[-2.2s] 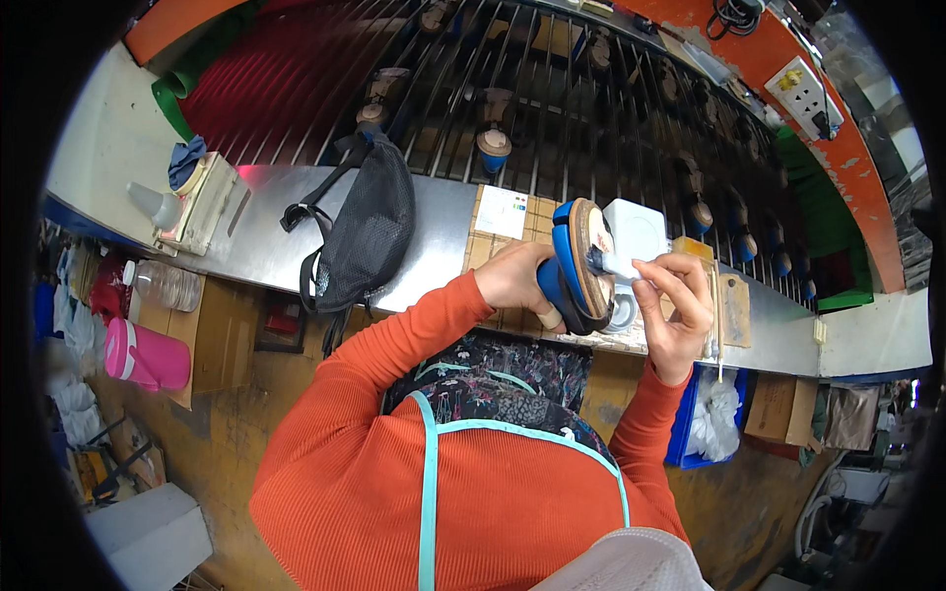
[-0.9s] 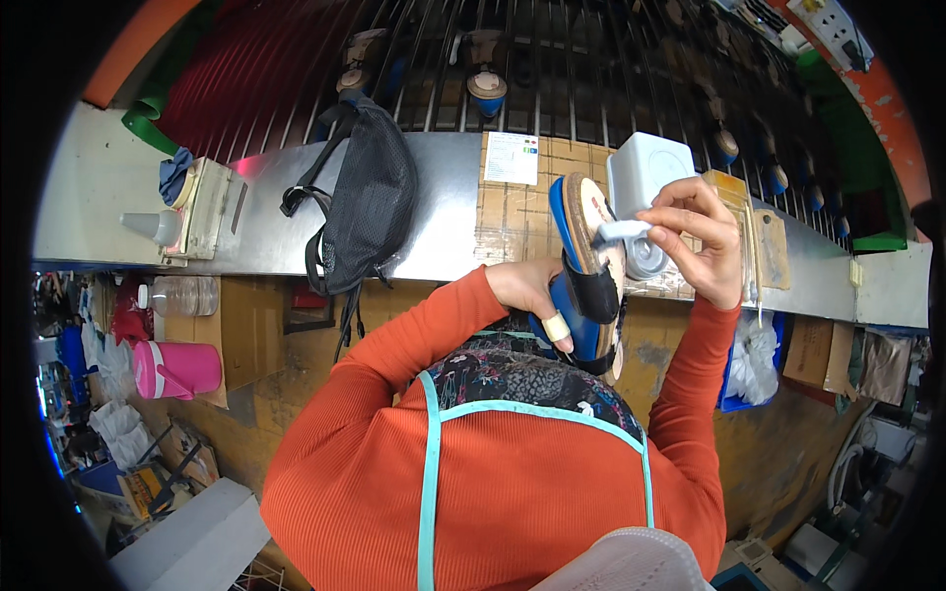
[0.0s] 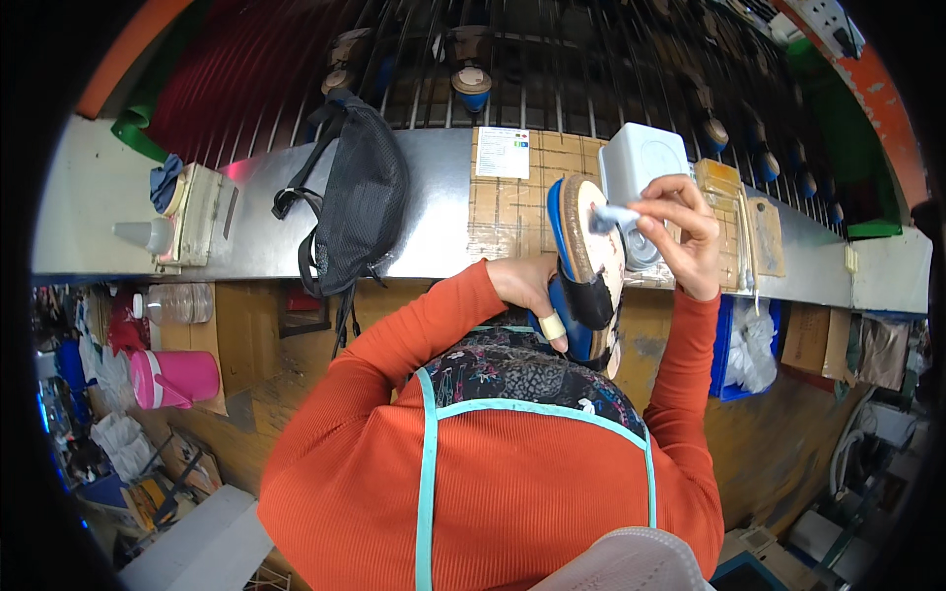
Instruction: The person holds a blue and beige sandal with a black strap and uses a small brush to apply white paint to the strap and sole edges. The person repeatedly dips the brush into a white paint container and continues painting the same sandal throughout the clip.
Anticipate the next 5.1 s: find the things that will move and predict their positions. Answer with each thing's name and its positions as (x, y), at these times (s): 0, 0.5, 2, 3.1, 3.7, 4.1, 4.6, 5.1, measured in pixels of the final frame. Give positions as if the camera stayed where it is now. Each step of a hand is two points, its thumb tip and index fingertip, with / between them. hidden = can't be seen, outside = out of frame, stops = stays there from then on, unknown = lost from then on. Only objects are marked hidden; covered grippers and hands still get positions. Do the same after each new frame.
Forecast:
blue and beige sandal with black straps: (587, 273) (515, 218) (565, 217) (554, 221) (567, 223) (546, 220) (538, 217) (538, 205)
small white brush: (621, 217) (670, 267) (644, 229) (606, 186) (610, 218) (590, 215) (586, 186) (577, 217)
left hand: (554, 352)/(600, 308) (500, 271)/(523, 178) (532, 166)/(581, 187) (545, 204)/(554, 203) (551, 171)/(580, 197) (520, 150)/(566, 173) (520, 160)/(550, 186) (516, 145)/(545, 165)
right hand: (636, 225)/(632, 209) (673, 272)/(675, 266) (652, 251)/(664, 236) (620, 206)/(628, 188) (630, 228)/(635, 210) (609, 229)/(613, 211) (604, 212)/(614, 193) (591, 235)/(596, 216)

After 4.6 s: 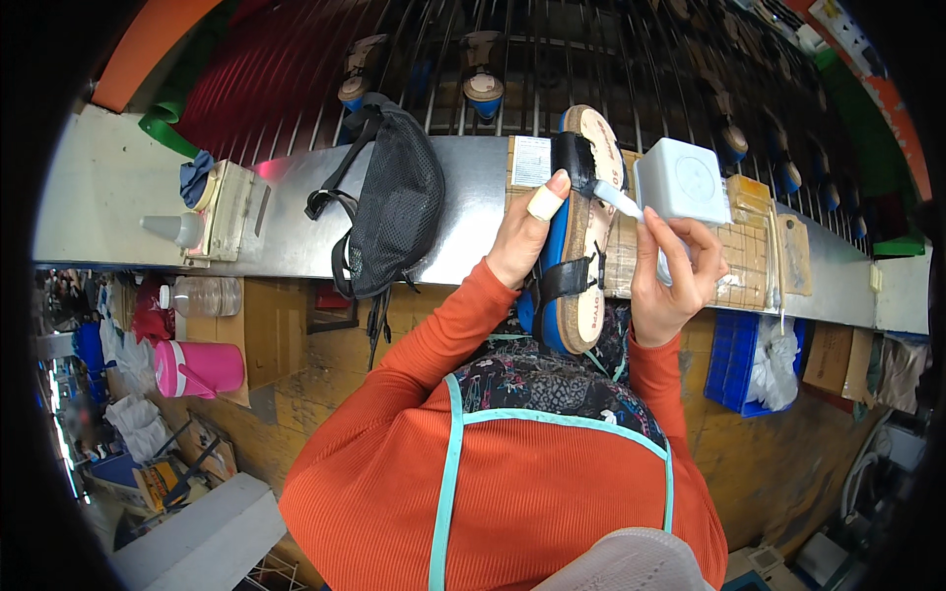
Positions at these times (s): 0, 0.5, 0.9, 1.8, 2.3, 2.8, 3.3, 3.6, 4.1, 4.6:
blue and beige sandal with black straps: (573, 230) (574, 219) (573, 203) (542, 187) (548, 189) (559, 189) (577, 218) (571, 257) (595, 326) (595, 335)
small white brush: (622, 202) (612, 233) (611, 251) (604, 285) (597, 249) (609, 262) (611, 262) (589, 273) (578, 306) (584, 315)
left hand: (557, 174)/(586, 200) (554, 159)/(582, 178) (557, 141)/(582, 164) (514, 126)/(544, 145) (530, 135)/(543, 161) (542, 116)/(568, 140) (574, 149)/(608, 161) (599, 231)/(633, 228) (619, 277)/(652, 341) (628, 294)/(640, 366)
right hand: (639, 229)/(649, 211) (625, 251)/(631, 233) (624, 266)/(630, 249) (619, 292)/(621, 276) (614, 272)/(620, 253) (624, 276)/(627, 259) (634, 267)/(631, 252) (614, 269)/(604, 253) (603, 287)/(590, 276) (611, 305)/(600, 290)

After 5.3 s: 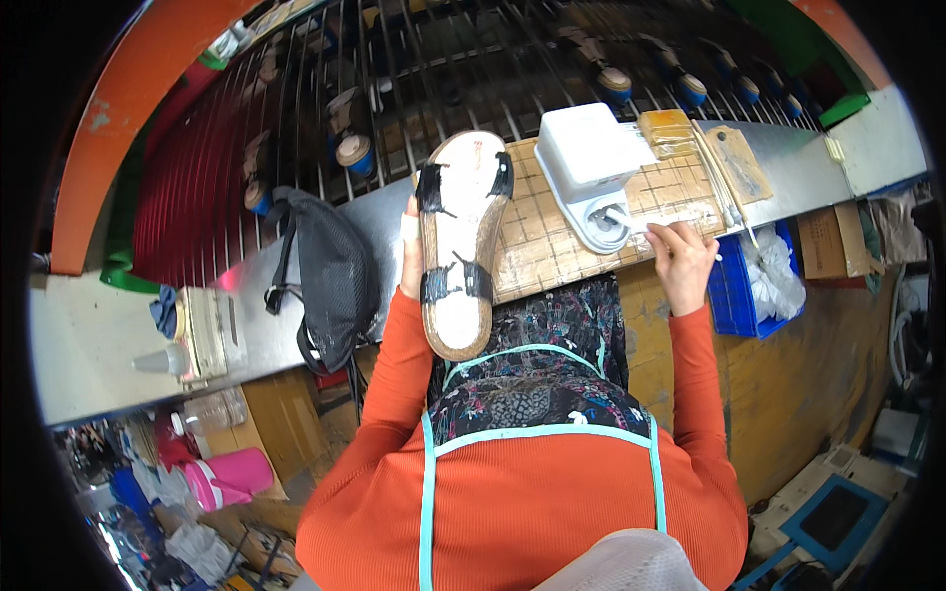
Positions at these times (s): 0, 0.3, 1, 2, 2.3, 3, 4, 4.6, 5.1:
blue and beige sandal with black straps: (461, 244) (470, 253) (480, 239) (456, 135) (460, 108) (457, 103) (450, 98) stops
blue and beige sandal with black straps: (603, 74) (603, 74) (603, 74) (603, 74) (603, 74) (603, 74) (603, 74) (603, 76) (595, 51)
small white brush: (639, 226) (632, 229) (527, 212) (631, 234) (637, 226) (655, 234) (631, 53) (622, 45) (634, 12)
left hand: (396, 200)/(466, 189) (410, 208)/(471, 201) (425, 197)/(485, 183) (423, 117)/(482, 125) (433, 101)/(481, 106) (421, 125)/(447, 110) (475, 136)/(517, 130) (482, 132)/(523, 126) (485, 131)/(516, 148)
right hand: (651, 234)/(652, 229) (643, 234)/(644, 233) (562, 211)/(566, 193) (639, 244)/(639, 235) (646, 241)/(645, 225) (668, 253)/(674, 243) (611, 68)/(632, 76) (597, 64)/(618, 60) (604, 31)/(624, 38)

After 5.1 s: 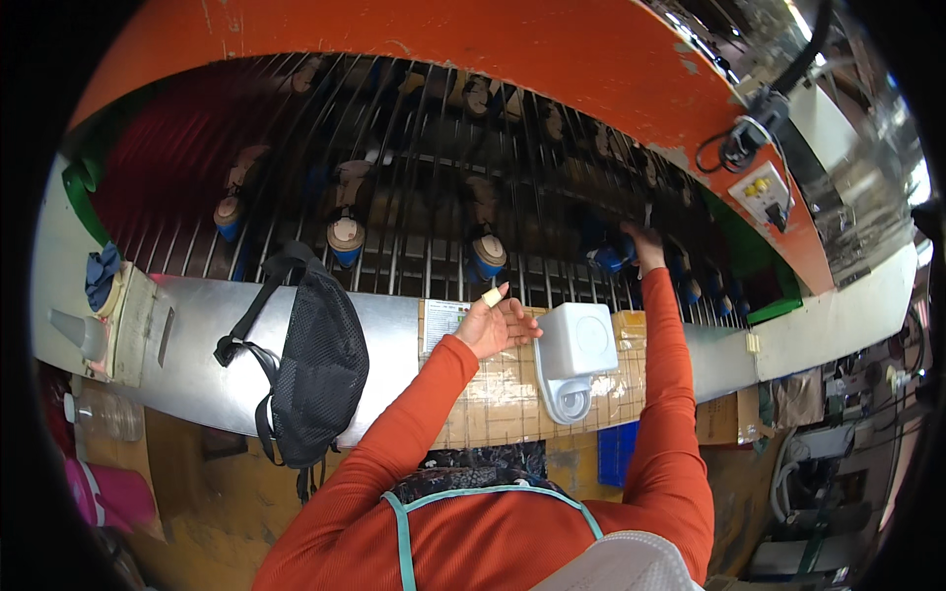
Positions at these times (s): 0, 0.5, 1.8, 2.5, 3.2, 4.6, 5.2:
blue and beige sandal with black straps: (606, 244) (568, 410) (398, 374) (532, 402) (526, 413) (539, 419) (551, 414)
small white brush: (647, 217) (678, 389) (586, 409) (586, 405) (601, 355) (600, 387) (627, 369)
left hand: (497, 282)/(519, 311) (521, 412)/(559, 374) (442, 415)/(400, 336) (522, 375)/(535, 359) (516, 396)/(534, 387) (534, 390)/(552, 380) (543, 385)/(567, 380)
right hand: (618, 227)/(626, 234) (631, 439)/(647, 413) (595, 409)/(596, 415) (596, 420)/(611, 407) (607, 376)/(620, 364) (616, 395)/(626, 385) (641, 386)/(652, 376)

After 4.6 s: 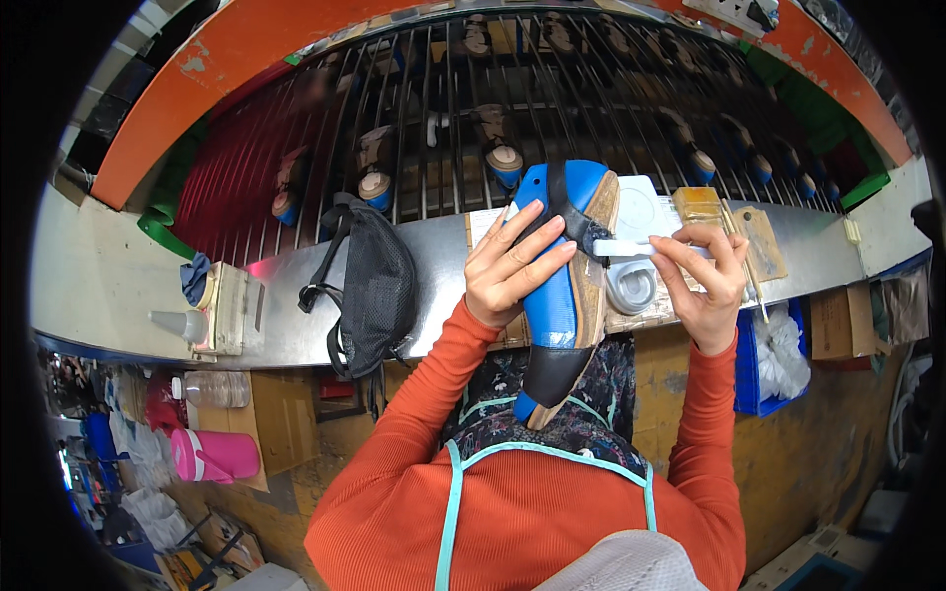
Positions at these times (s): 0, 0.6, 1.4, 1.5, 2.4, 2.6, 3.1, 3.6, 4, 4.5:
blue and beige sandal with black straps: (565, 291) (573, 281) (568, 284) (567, 283) (555, 271) (553, 277) (553, 277) (549, 270) (544, 266) (545, 258)
small white brush: (628, 248) (648, 219) (633, 248) (627, 254) (613, 306) (605, 291) (608, 260) (604, 267) (603, 293) (601, 312)
left hand: (556, 261)/(567, 244) (561, 253)/(575, 237) (558, 254)/(567, 236) (558, 252)/(567, 234) (544, 247)/(551, 230) (545, 254)/(555, 240) (543, 259)/(556, 244) (538, 244)/(550, 231) (534, 237)/(543, 220) (535, 228)/(535, 207)
right hand: (654, 257)/(656, 240) (673, 238)/(679, 222) (662, 257)/(663, 238) (660, 262)/(659, 243) (626, 319)/(626, 306) (621, 310)/(625, 294) (626, 285)/(637, 268) (625, 282)/(626, 267) (617, 306)/(619, 291) (620, 321)/(625, 306)

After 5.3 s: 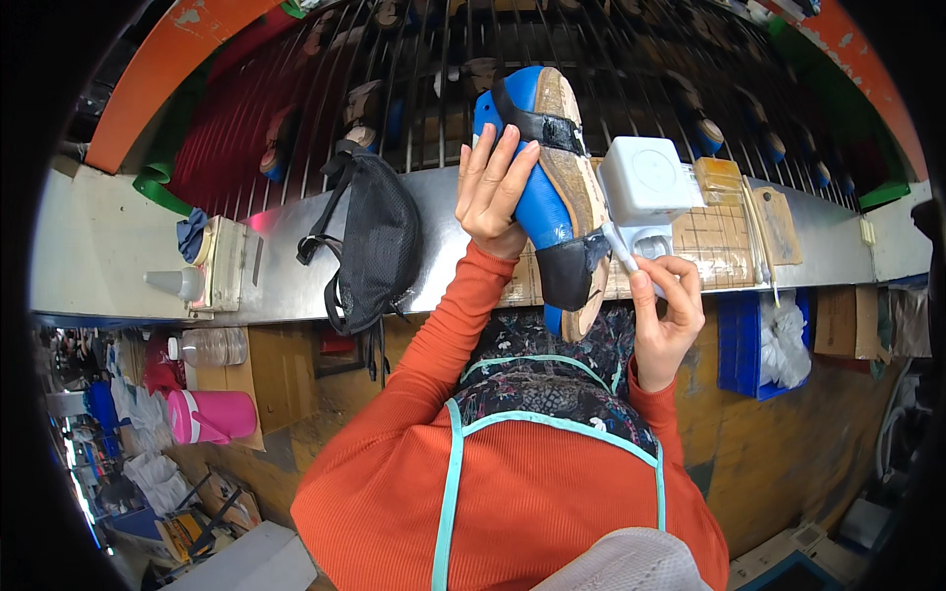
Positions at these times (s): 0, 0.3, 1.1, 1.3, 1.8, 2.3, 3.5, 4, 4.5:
blue and beige sandal with black straps: (556, 204) (556, 201) (566, 178) (563, 177) (542, 178) (539, 177) (582, 205) (593, 248) (593, 275)
small white brush: (621, 251) (626, 253) (642, 259) (632, 227) (619, 261) (619, 245) (624, 204) (623, 221) (621, 240)
left hand: (537, 172)/(536, 143) (537, 170)/(539, 139) (546, 155)/(546, 108) (541, 158)/(538, 111) (513, 164)/(516, 121) (509, 164)/(515, 120) (571, 272)/(567, 219) (581, 329)/(600, 275) (584, 350)/(611, 307)
right hand: (633, 272)/(639, 257) (638, 270)/(645, 253) (642, 268)/(648, 251) (641, 252)/(641, 238) (626, 283)/(629, 269) (628, 265)/(635, 249) (639, 212)/(639, 195) (635, 229)/(633, 212) (631, 248)/(631, 231)

